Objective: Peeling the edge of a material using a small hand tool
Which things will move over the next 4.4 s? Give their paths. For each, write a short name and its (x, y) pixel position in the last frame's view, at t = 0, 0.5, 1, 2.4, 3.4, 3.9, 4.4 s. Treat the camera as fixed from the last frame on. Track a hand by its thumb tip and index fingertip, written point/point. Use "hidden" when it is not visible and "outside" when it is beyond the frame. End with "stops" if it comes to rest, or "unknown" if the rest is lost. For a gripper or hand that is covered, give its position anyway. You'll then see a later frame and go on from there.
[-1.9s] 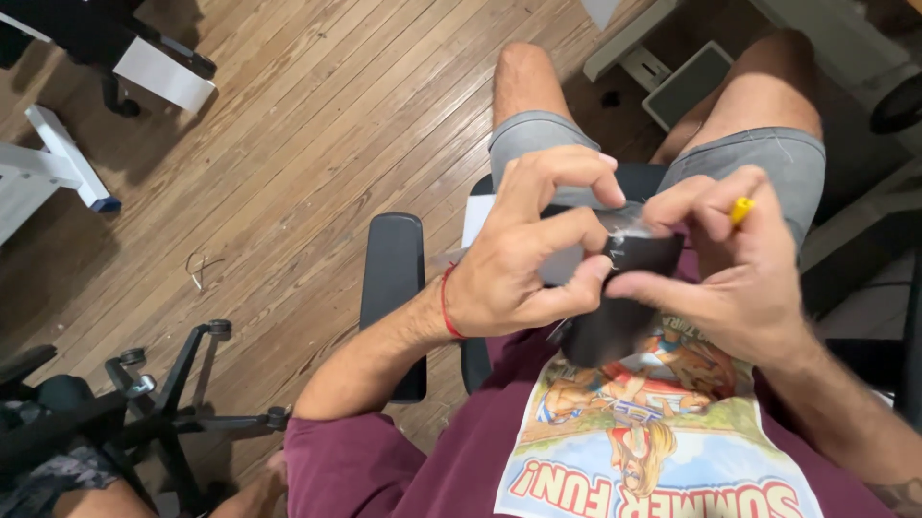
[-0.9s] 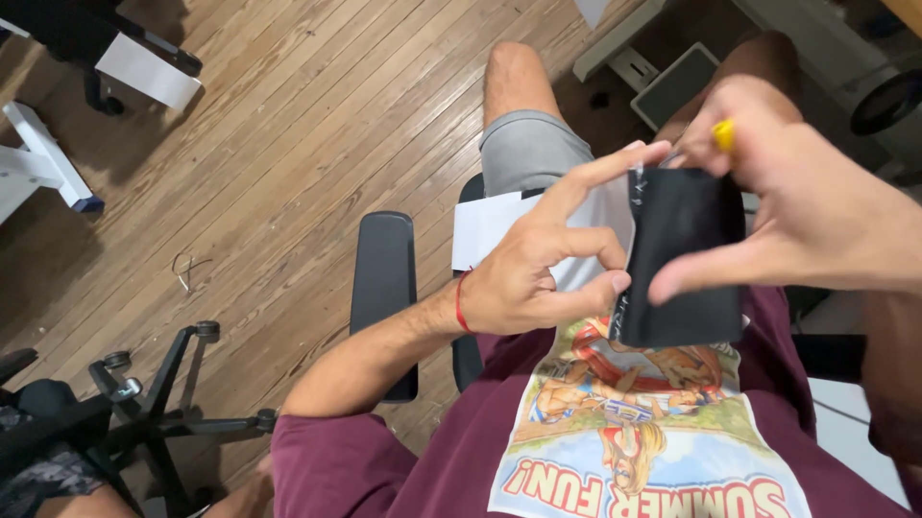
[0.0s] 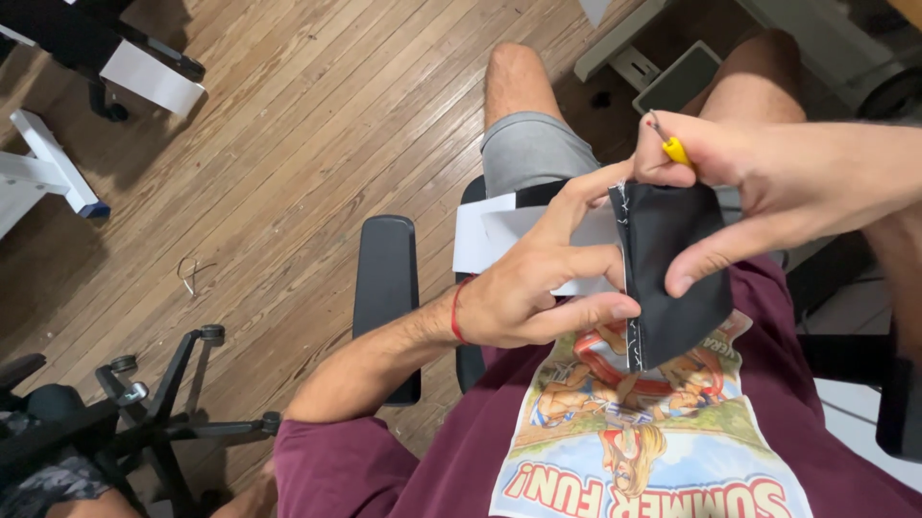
black fabric piece with stitched white panel: (638, 273) (633, 246) (607, 234) (617, 233) (625, 237) (614, 222) (621, 224)
yellow-handled seam ripper: (676, 151) (695, 112) (742, 100) (668, 308) (677, 287) (649, 293) (663, 298)
left hand: (628, 305)/(625, 308) (619, 282)/(612, 282) (616, 254)/(602, 254) (642, 272)/(631, 269) (639, 273)/(629, 271) (631, 248)/(617, 260) (635, 255)/(628, 265)
right hand: (676, 285)/(690, 197) (678, 258)/(707, 156) (723, 103)/(691, 155) (674, 316)/(702, 362) (688, 278)/(705, 349) (650, 306)/(646, 336) (666, 309)/(663, 340)

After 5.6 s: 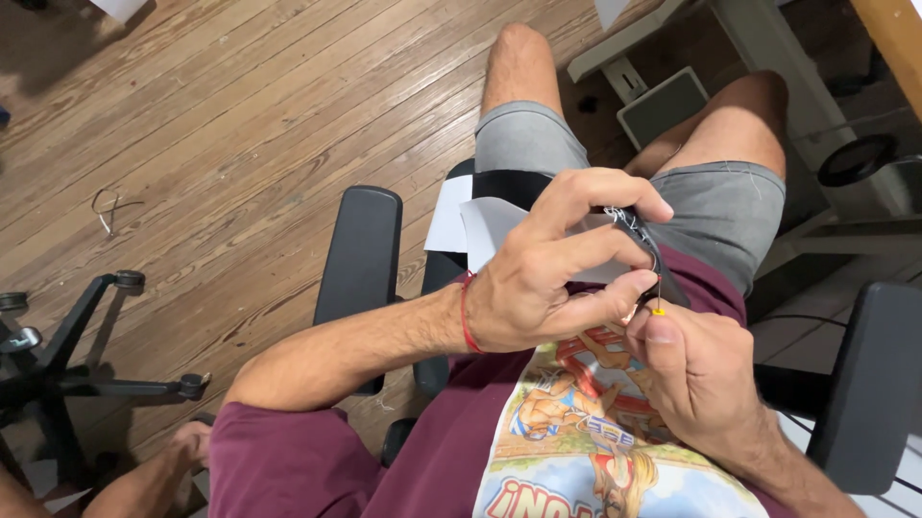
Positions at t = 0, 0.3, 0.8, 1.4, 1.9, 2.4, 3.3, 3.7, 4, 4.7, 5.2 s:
black fabric piece with stitched white panel: (637, 237) (634, 229) (636, 232) (642, 233) (644, 231) (617, 197) (601, 222) (618, 200) (610, 187) (600, 199) (597, 205)
yellow-handled seam ripper: (658, 312) (649, 315) (658, 319) (656, 310) (670, 308) (673, 301) outside outside outside hidden hidden
left hand: (647, 273)/(644, 269) (641, 257)/(638, 256) (645, 264)/(642, 263) (646, 265)/(641, 266) (652, 269)/(644, 266) (635, 239)/(624, 242) (618, 194)/(608, 205) (632, 170)/(621, 186) (620, 164)/(612, 180) (604, 175)/(602, 193) (602, 179)/(603, 194)
right hand: (664, 323)/(642, 356) (654, 322)/(634, 369) (666, 322)/(651, 381) (662, 318)/(645, 370) (683, 305)/(664, 369) (680, 309)/(676, 366) outside outside outside outside outside

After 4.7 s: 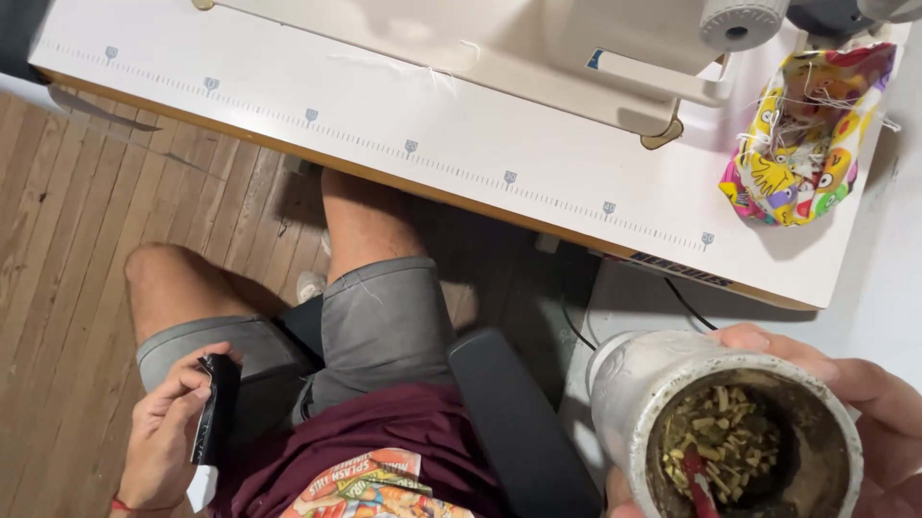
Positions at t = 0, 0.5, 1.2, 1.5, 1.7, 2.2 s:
black fabric piece with stitched white panel: (215, 411) (217, 419) (196, 429) (187, 443) (189, 438) (159, 461)
yellow-handled seam ripper: hidden hidden (300, 9) outside outside hidden
metal mate cup with pink straw: (720, 432) (720, 425) (244, 102) outside outside outside
left hand: (205, 388)/(209, 409) (210, 388)/(209, 410) (190, 407)/(193, 417) (174, 436)/(184, 444) (173, 442)/(189, 451) (150, 470)/(163, 483)
right hand: (711, 513)/(799, 369) outside/(824, 357) (192, 201)/outside outside outside outside

